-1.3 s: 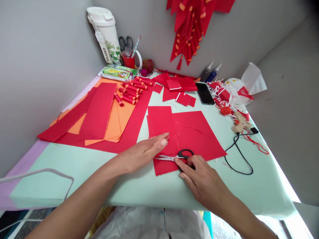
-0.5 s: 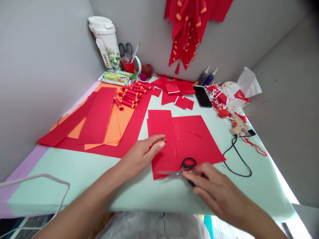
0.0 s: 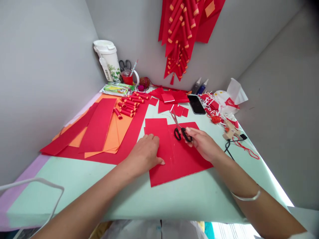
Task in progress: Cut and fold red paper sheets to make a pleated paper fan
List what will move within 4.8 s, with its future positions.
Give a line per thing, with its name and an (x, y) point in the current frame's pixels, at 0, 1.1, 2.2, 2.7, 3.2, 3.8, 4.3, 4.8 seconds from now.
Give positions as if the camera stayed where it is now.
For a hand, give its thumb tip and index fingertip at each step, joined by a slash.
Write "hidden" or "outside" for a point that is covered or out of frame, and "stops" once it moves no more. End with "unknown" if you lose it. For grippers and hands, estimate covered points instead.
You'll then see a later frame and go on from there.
black-handled scissors: (179, 128) (174, 133) (192, 127) (189, 127) (175, 107) (193, 64) (187, 78) (183, 120)
long red paper rectangle: (158, 141) (158, 141) (158, 141) (158, 141) (158, 141) (168, 104) (145, 113) (143, 129)
small red paper piece: (159, 151) (150, 129) (155, 140) (147, 147) stops
left hand: (164, 161)/(158, 151) (154, 124)/(156, 122) (160, 129)/(159, 133) (147, 126)/(143, 126) (147, 125)/(144, 126) (150, 121)/(150, 115) (147, 117)/(151, 133) (160, 132)/(158, 150)
right hand: (186, 130)/(182, 136) (181, 135)/(176, 139) (186, 132)/(187, 126) (185, 131)/(185, 126) (167, 114)/(171, 108) (173, 84)/(185, 57) (177, 88)/(182, 79) (175, 127)/(179, 117)

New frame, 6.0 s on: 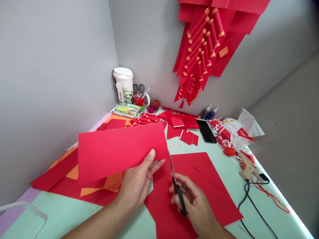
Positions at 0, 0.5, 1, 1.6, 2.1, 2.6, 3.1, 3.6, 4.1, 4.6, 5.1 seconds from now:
left hand: (156, 151)/(152, 156) (153, 150)/(151, 152) (152, 151)/(151, 151) (152, 151)/(152, 151) (152, 152)/(152, 153) (153, 152)/(152, 153) (160, 157)/(158, 157) (160, 157)/(157, 154) (161, 159)/(158, 155) stops

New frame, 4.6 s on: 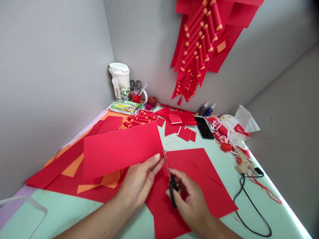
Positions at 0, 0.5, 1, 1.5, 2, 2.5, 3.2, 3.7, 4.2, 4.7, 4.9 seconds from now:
long red paper rectangle: (124, 149) (125, 149) (126, 150) (127, 151) stops
left hand: (159, 156)/(158, 151) (159, 156)/(156, 152) (160, 157)/(159, 154) (160, 158)/(159, 154) (160, 158)/(159, 153) (160, 158)/(158, 154) (163, 160)/(163, 158) stops

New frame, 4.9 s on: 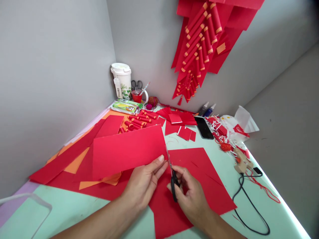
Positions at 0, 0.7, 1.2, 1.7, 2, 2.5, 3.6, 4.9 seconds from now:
black-handled scissors: (172, 174) (173, 175) (172, 174) (172, 174) (172, 174) (172, 173) (177, 169) (204, 151)
long red paper rectangle: (130, 150) (128, 150) (129, 150) (128, 150) (128, 150) (129, 151) (129, 149) (173, 138)
left hand: (163, 157)/(163, 155) (161, 156)/(160, 155) (161, 155)/(161, 152) (161, 156)/(160, 153) (161, 156)/(159, 155) (162, 157)/(161, 155) (163, 158)/(163, 159) (182, 174)/(177, 169)
right hand: (174, 184)/(171, 170) (173, 185)/(170, 170) (175, 185)/(170, 170) (175, 185)/(170, 170) (174, 185)/(170, 170) (175, 185)/(170, 170) (175, 177)/(174, 165) (194, 158)/(197, 147)

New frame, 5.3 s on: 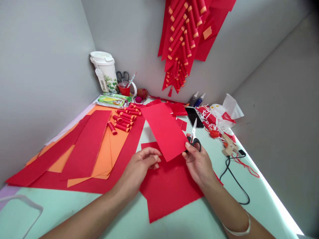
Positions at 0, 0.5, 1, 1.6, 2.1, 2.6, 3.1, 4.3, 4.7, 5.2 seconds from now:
black-handled scissors: (193, 139) (188, 141) (176, 158) (185, 146) (170, 148) (162, 160) (162, 164) stops
long red paper rectangle: (165, 131) (152, 138) (147, 138) (150, 141) (126, 137) (115, 136) (118, 137) (123, 138) stops
left hand: (159, 156)/(160, 156) (155, 146)/(151, 156) (159, 148)/(157, 162) (168, 156)/(171, 169) (150, 141)/(154, 146) (141, 140)/(141, 138) (139, 141)/(139, 140) (143, 143)/(140, 143) stops
right hand: (188, 143)/(190, 136) (181, 148)/(183, 140) (177, 162)/(174, 149) (177, 154)/(184, 161) (180, 155)/(169, 149) (165, 167)/(159, 154) (160, 174)/(159, 157) (160, 173)/(159, 160) stops

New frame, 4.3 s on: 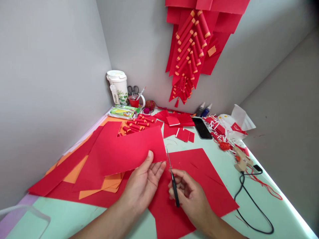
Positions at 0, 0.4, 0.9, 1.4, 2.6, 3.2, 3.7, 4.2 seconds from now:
black-handled scissors: (173, 178) (173, 178) (173, 178) (174, 177) (174, 177) (183, 163) (192, 152) (174, 168)
long red paper rectangle: (134, 150) (134, 150) (134, 151) (134, 151) (136, 153) (144, 151) (157, 151) (117, 132)
left hand: (152, 154)/(150, 155) (152, 154)/(151, 155) (153, 155)/(151, 156) (153, 156)/(152, 156) (156, 157)/(155, 158) (165, 162)/(165, 161) (177, 176)/(173, 177) (150, 151)/(148, 157)
right hand: (170, 188)/(168, 173) (170, 189)/(168, 172) (171, 188)/(168, 174) (171, 186)/(169, 174) (171, 187)/(171, 172) (180, 171)/(181, 159) (187, 164)/(192, 147) (165, 191)/(173, 157)

